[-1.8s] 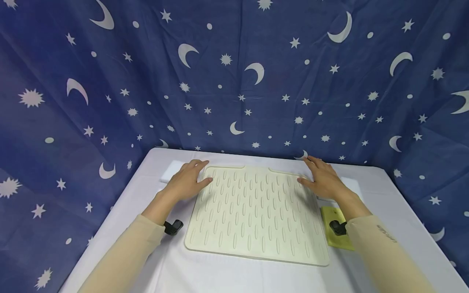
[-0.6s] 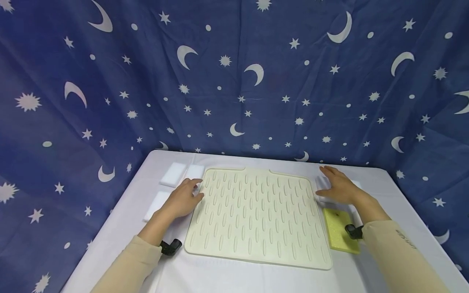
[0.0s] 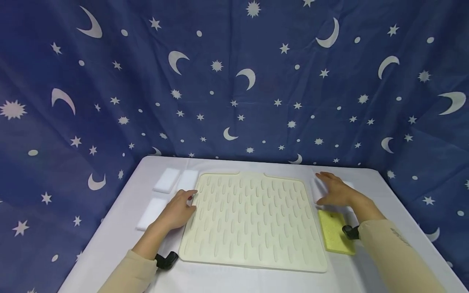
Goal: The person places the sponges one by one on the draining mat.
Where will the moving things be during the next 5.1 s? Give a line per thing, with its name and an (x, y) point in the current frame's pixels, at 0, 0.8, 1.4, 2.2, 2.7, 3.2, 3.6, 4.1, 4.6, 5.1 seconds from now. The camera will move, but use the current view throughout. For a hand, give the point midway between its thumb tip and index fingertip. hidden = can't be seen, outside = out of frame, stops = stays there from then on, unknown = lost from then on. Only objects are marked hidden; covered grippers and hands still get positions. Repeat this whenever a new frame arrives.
white sponge: (321, 191) (319, 193) (319, 190) (320, 186) (310, 186) (300, 188) (296, 189) (293, 191) stops
right hand: (314, 188) (316, 189) (315, 190) (315, 186) (306, 185) (296, 186) (291, 188) (288, 188) stops

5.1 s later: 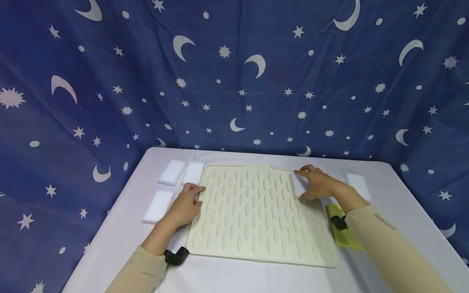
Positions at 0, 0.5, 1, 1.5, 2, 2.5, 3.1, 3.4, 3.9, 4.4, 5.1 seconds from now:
white sponge: (358, 186) (358, 186) (358, 186) (358, 186) (358, 186) (358, 186) (351, 186) (351, 185) (345, 184) (337, 183) (315, 180)
right hand: (295, 184) (301, 181) (314, 179) (328, 181) (343, 185) (348, 186) (349, 186) (349, 188) (342, 184) (331, 182) (307, 179)

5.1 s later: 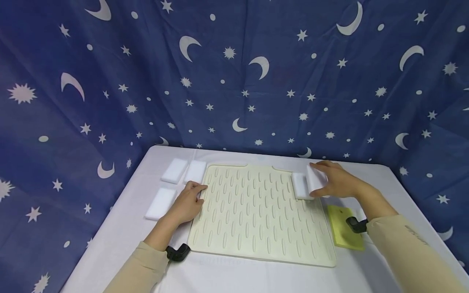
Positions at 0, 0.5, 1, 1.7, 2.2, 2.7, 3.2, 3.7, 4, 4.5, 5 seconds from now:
white sponge: (317, 180) (303, 180) (293, 179) (283, 180) (278, 182) stops
right hand: (308, 179) (295, 178) (286, 178) (276, 179) (271, 181) (270, 182) (270, 183) (272, 182) (278, 182) (293, 185) (303, 189)

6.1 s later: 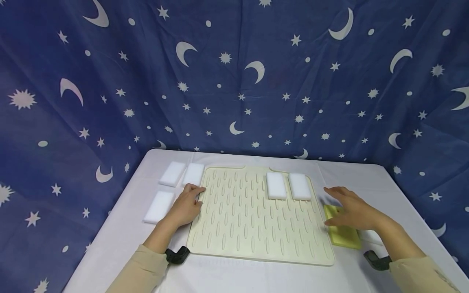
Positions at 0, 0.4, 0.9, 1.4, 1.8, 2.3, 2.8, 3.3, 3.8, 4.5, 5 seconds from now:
yellow sponge: (342, 228) (342, 228) (341, 227) (340, 225) (340, 225) (339, 221) (333, 218) (326, 217) (318, 218) (310, 221) (308, 222)
right hand: (321, 205) (328, 217) (330, 224) (330, 226) (329, 223) (328, 219) (322, 217) (315, 216) (308, 217) (300, 220) (298, 222)

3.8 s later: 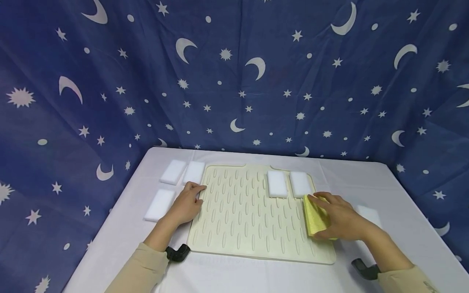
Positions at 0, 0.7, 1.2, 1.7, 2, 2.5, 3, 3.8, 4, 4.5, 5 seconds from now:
yellow sponge: (319, 217) (311, 220) stops
right hand: (309, 215) (301, 218) (299, 220) (299, 220) (301, 219) (317, 211) (333, 212) (355, 220) (357, 221) stops

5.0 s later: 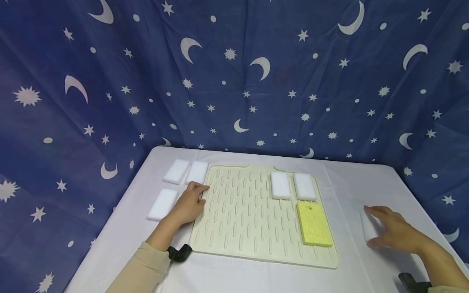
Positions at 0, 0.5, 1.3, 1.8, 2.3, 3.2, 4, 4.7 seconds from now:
white sponge: (374, 227) (371, 225) (364, 222) (358, 219) (353, 216) (342, 212) (317, 207) (297, 211)
right hand: (365, 225) (363, 224) (357, 220) (350, 219) (344, 216) (332, 211) (308, 205) (289, 210)

